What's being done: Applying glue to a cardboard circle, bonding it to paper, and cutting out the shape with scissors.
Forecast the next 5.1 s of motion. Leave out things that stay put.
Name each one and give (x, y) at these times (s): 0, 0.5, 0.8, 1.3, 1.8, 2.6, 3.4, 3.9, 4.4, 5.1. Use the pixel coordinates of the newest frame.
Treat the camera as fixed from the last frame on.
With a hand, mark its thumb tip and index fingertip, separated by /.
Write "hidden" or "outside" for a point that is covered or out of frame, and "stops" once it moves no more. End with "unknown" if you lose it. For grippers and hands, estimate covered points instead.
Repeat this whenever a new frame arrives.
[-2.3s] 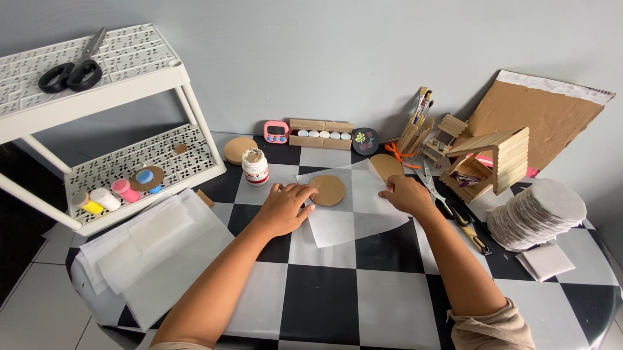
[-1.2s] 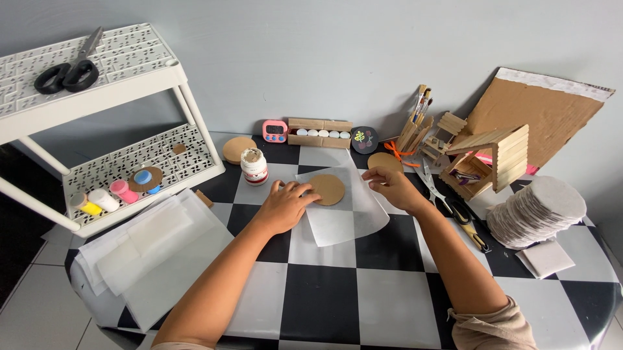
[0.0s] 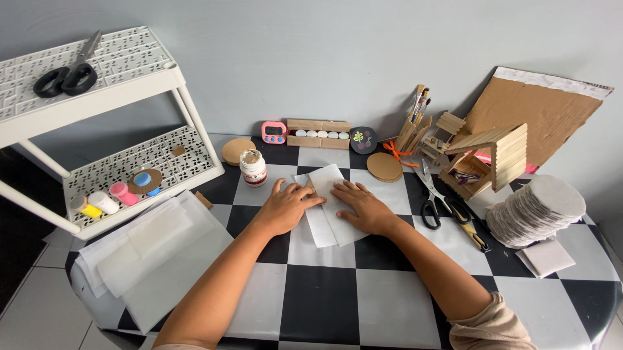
yellow utility knife: (471, 231) (471, 231) (471, 231) (471, 231) (471, 231) (446, 187) (447, 198) (390, 239) (385, 239) (359, 229)
left hand: (302, 205)/(321, 200) (302, 205)/(318, 202) (305, 207)/(318, 204) (341, 215)/(324, 199) (357, 228)/(336, 186) (352, 223)/(337, 181) (338, 217)/(328, 180) stops
right hand: (336, 213)/(330, 190) (345, 210)/(345, 180) (342, 213)/(344, 178) (342, 217)/(346, 180) (341, 215)/(345, 181) (438, 204)/(436, 193) (458, 212)/(460, 212) (392, 244)/(384, 233) (389, 244)/(378, 231) (369, 240)/(370, 241)

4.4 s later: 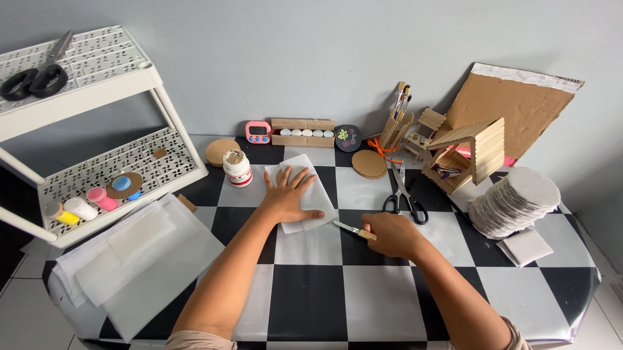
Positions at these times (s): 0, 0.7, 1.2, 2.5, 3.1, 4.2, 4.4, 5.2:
thin white paper sheet: (309, 196) (310, 197) (310, 197) (309, 197) (308, 197) (310, 197) (309, 197) (310, 214)
yellow utility knife: (368, 234) (344, 225) (345, 226) (343, 214) (344, 213) (315, 162) (313, 161) (346, 176)
left hand: (327, 215)/(314, 177) (327, 217)/(312, 174) (326, 218)/(311, 174) (326, 219)/(311, 173) (325, 219)/(311, 174) (326, 218)/(311, 174) (326, 218)/(311, 175) (324, 185)/(328, 173)
right hand: (373, 239)/(363, 227) (354, 236)/(356, 238) (352, 236)/(358, 239) (349, 221)/(355, 224) (351, 221)/(358, 225) (321, 171)/(327, 172) (320, 168)/(325, 168) (338, 169)/(332, 168)

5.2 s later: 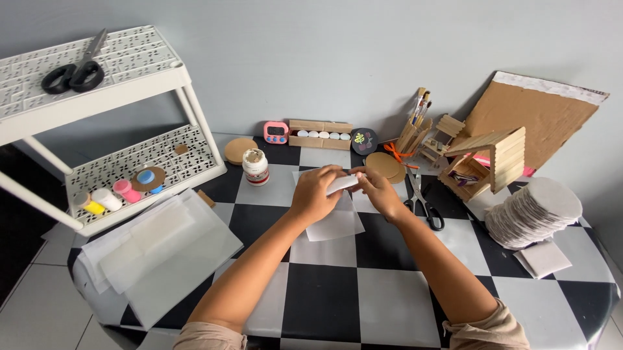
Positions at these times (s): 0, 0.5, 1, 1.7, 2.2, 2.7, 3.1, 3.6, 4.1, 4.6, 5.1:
brown cardboard circle: hidden hidden (319, 188) (319, 188) (308, 212) (313, 219) (315, 219) (322, 212) (321, 211) (321, 212) (306, 216)
thin white paper sheet: (335, 219) (335, 219) (335, 219) (329, 215) (333, 216) (338, 212) (338, 210) (342, 203) (342, 202) (328, 210) (321, 212)
long white paper offcut: (342, 183) (281, 193) (173, 228) (116, 259) (147, 242) stops
yellow utility knife: (358, 179) (383, 192) stops
left hand: (341, 188)/(345, 176) (294, 215)/(281, 152) (151, 241)/(145, 229) (180, 224)/(191, 203) (297, 193)/(305, 193) (289, 204)/(301, 206) (304, 221)/(304, 205) (308, 215)/(309, 201) (307, 214)/(309, 199) (306, 213)/(307, 204) (302, 214)/(310, 205)
right hand: (355, 172)/(348, 171) (281, 189)/(281, 163) (197, 201)/(194, 180) (278, 200)/(274, 200) (349, 225)/(353, 225) (375, 197)/(379, 200) (362, 215)/(370, 216) (369, 204)/(371, 187) (367, 206)/(369, 187) (349, 217)/(347, 199) (330, 241)/(320, 220)

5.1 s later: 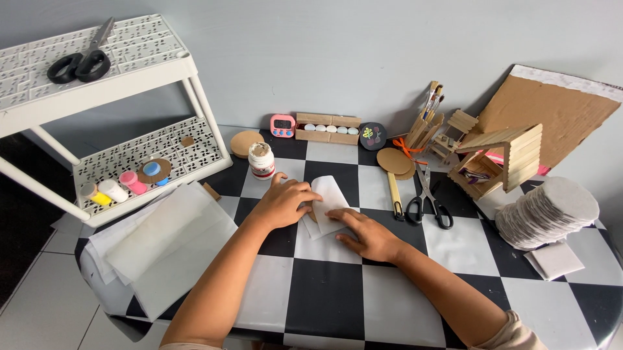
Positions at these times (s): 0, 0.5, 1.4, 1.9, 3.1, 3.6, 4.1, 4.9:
thin white paper sheet: (328, 207) (331, 205) (333, 205) (339, 206) (327, 198) stops
yellow utility knife: (394, 193) (394, 193) (394, 193) (394, 193) (378, 213) (373, 219) (358, 220) (346, 212)
left hand: (309, 209)/(317, 200) (309, 209)/(321, 199) (309, 209)/(319, 207) (344, 212)/(327, 206) (330, 208)/(323, 182) (328, 204)/(320, 179) (333, 204)/(321, 178) (334, 206)/(322, 177)
right hand: (337, 236)/(327, 215) (356, 216)/(348, 204) (357, 213)/(349, 203) (355, 213)/(349, 204) (383, 222)/(376, 211) (374, 226)/(371, 219) (366, 229)/(363, 221) (354, 223)/(352, 219)

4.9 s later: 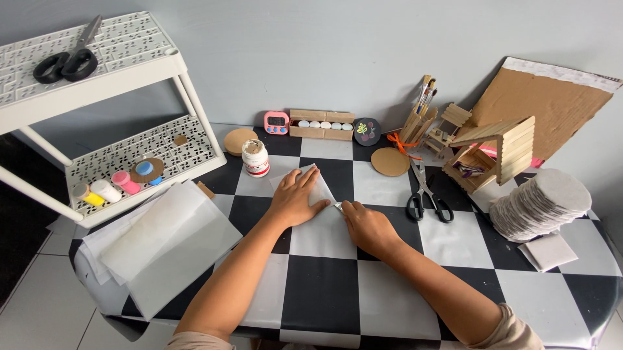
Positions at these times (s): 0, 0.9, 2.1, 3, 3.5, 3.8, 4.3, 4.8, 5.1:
brown cardboard circle: hidden hidden hidden (294, 207) (294, 207) (294, 207) (308, 201) (363, 171) (353, 181)
thin white paper sheet: (314, 192) (308, 193) (307, 180) (267, 210) (267, 210) (267, 210) (299, 199) (344, 192) (345, 186)
small white paper offcut: hidden hidden hidden (311, 194) (184, 211) (182, 212) (163, 219) stops
yellow utility knife: (341, 207) (340, 200) (428, 178) (449, 189) stops
left hand: (329, 201)/(317, 173) (329, 202)/(317, 173) (333, 197)/(336, 182) (305, 197)/(302, 177) (178, 216)/(169, 205) (162, 212)/(149, 200) (291, 185)/(287, 169) (325, 175)/(323, 171) (336, 167)/(331, 163)
right hand: (349, 219)/(347, 215) (345, 205)/(345, 206) (434, 176)/(438, 172) (321, 190)/(311, 180) (213, 196)/(205, 183) (235, 201)/(227, 195) (326, 200)/(330, 180) (367, 181)/(376, 180) (361, 196)/(362, 196)

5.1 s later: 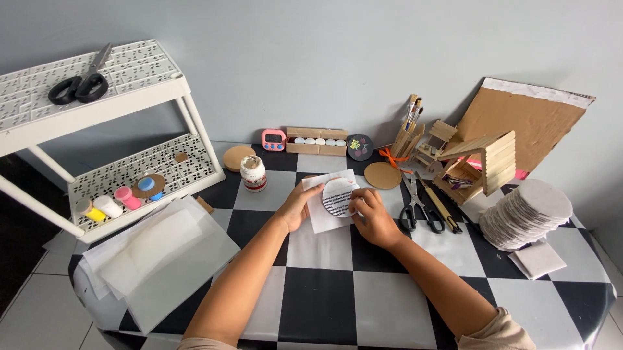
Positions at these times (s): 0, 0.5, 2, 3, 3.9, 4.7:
brown cardboard circle: (340, 197) (344, 195) (339, 195) (339, 192) (324, 181) (314, 175)
thin white paper sheet: (329, 201) (336, 194) (341, 194) (339, 191) (325, 179) (318, 174)
black-handled scissors: (416, 200) (416, 200) (416, 200) (416, 200) (413, 198) (395, 185)
left hand: (327, 184)/(323, 180) (325, 178)/(335, 183) (338, 194)/(339, 190) (335, 193)/(334, 187) (326, 183)/(321, 184) (311, 175)/(307, 175)
right hand: (352, 212)/(353, 212) (357, 200)/(363, 194) (357, 201)/(361, 194) (353, 207)/(351, 206) (411, 219)/(417, 201) (387, 201)/(388, 182)

